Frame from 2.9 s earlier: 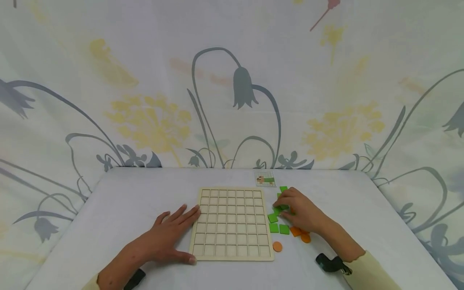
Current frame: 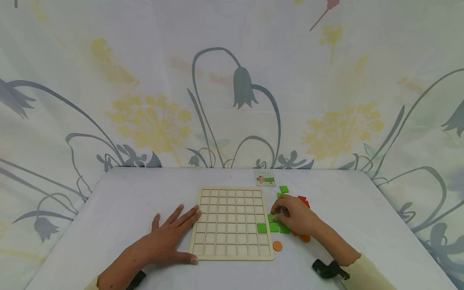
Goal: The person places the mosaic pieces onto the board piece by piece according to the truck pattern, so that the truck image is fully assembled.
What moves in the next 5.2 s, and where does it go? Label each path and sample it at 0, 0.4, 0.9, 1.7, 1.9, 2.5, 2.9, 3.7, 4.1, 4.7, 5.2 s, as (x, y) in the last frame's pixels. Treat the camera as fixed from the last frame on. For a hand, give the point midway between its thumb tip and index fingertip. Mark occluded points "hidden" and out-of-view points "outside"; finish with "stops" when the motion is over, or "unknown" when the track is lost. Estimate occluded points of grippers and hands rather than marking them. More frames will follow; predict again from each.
green square tile: (272, 217) (273, 219) (270, 212) (261, 217) stops
green square tile: (274, 227) (274, 227) (274, 227) (274, 227) (274, 227) (274, 227) (274, 227) (275, 230) (272, 227) (254, 221) (251, 225)
right hand: (273, 215) (275, 217) (272, 210) (264, 213) (264, 215) (263, 214) (272, 222) (276, 227) (272, 223) (255, 217) (252, 221)

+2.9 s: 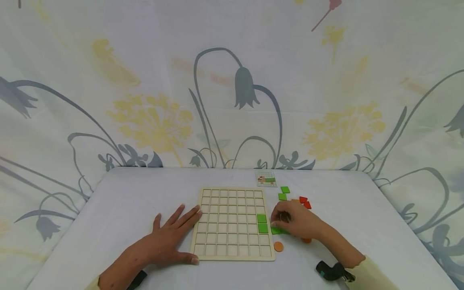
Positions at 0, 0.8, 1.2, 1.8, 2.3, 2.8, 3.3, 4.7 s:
green square tile: (276, 230) (276, 230) (273, 228) (255, 222) (252, 226) stops
green square tile: (285, 232) (285, 232) (285, 232) (285, 232) hidden hidden hidden (278, 225)
right hand: (273, 222) (277, 228) (273, 223) (256, 218) (254, 221) (253, 224) (266, 220) (280, 223)

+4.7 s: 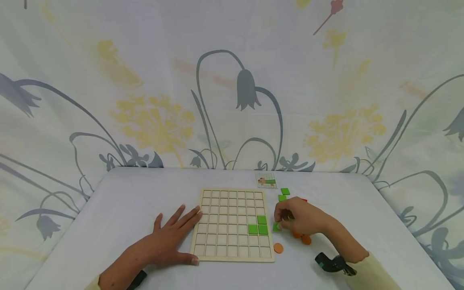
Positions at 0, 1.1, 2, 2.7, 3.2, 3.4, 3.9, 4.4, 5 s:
green square tile: (278, 226) (252, 216) (252, 220) stops
green square tile: (285, 191) (285, 191) (285, 191) (285, 190) (288, 194) (288, 195) (289, 196) (272, 198) (250, 216)
right hand: (279, 224) (255, 213) (256, 215) (283, 189) (288, 193) (289, 194) (290, 193) (274, 195) (252, 213)

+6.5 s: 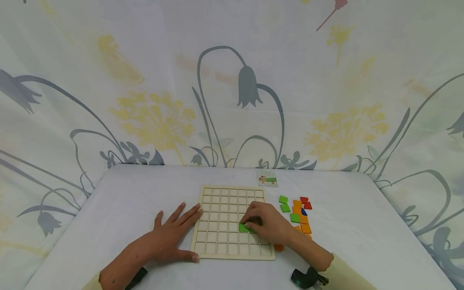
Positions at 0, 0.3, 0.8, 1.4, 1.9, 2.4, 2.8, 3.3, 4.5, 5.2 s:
green square tile: (283, 200) (283, 200) (283, 200) (283, 200) (283, 199) (276, 199) (262, 203) (245, 212) (243, 217) (243, 217)
right hand: (245, 224) (248, 219) (279, 193) (285, 198) (285, 197) (278, 197) (264, 201) (246, 209) (268, 201) (286, 208)

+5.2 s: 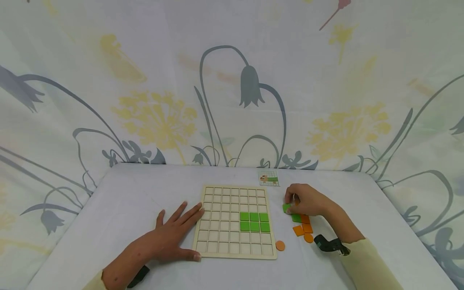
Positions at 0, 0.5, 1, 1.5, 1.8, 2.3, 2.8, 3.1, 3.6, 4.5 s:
green square tile: (287, 208) (278, 205) (252, 210) (238, 222) (236, 223) stops
right hand: (288, 207) (280, 203) (256, 206) (240, 217) (237, 217) (237, 221) (244, 219) (266, 215) (295, 217) (295, 217)

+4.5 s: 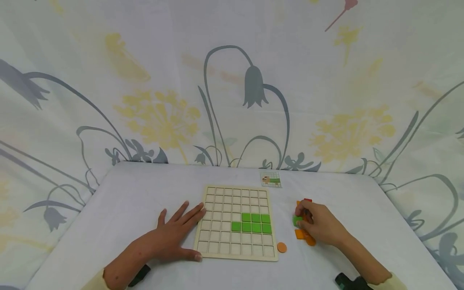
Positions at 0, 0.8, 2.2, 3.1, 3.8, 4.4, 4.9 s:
green square tile: (297, 221) (257, 214) (237, 217) stops
orange square tile: hidden hidden hidden (301, 205) (289, 203) (235, 214) (226, 223)
right hand: (297, 219) (257, 212) (275, 202) (303, 204) (290, 202) (238, 213) (227, 221)

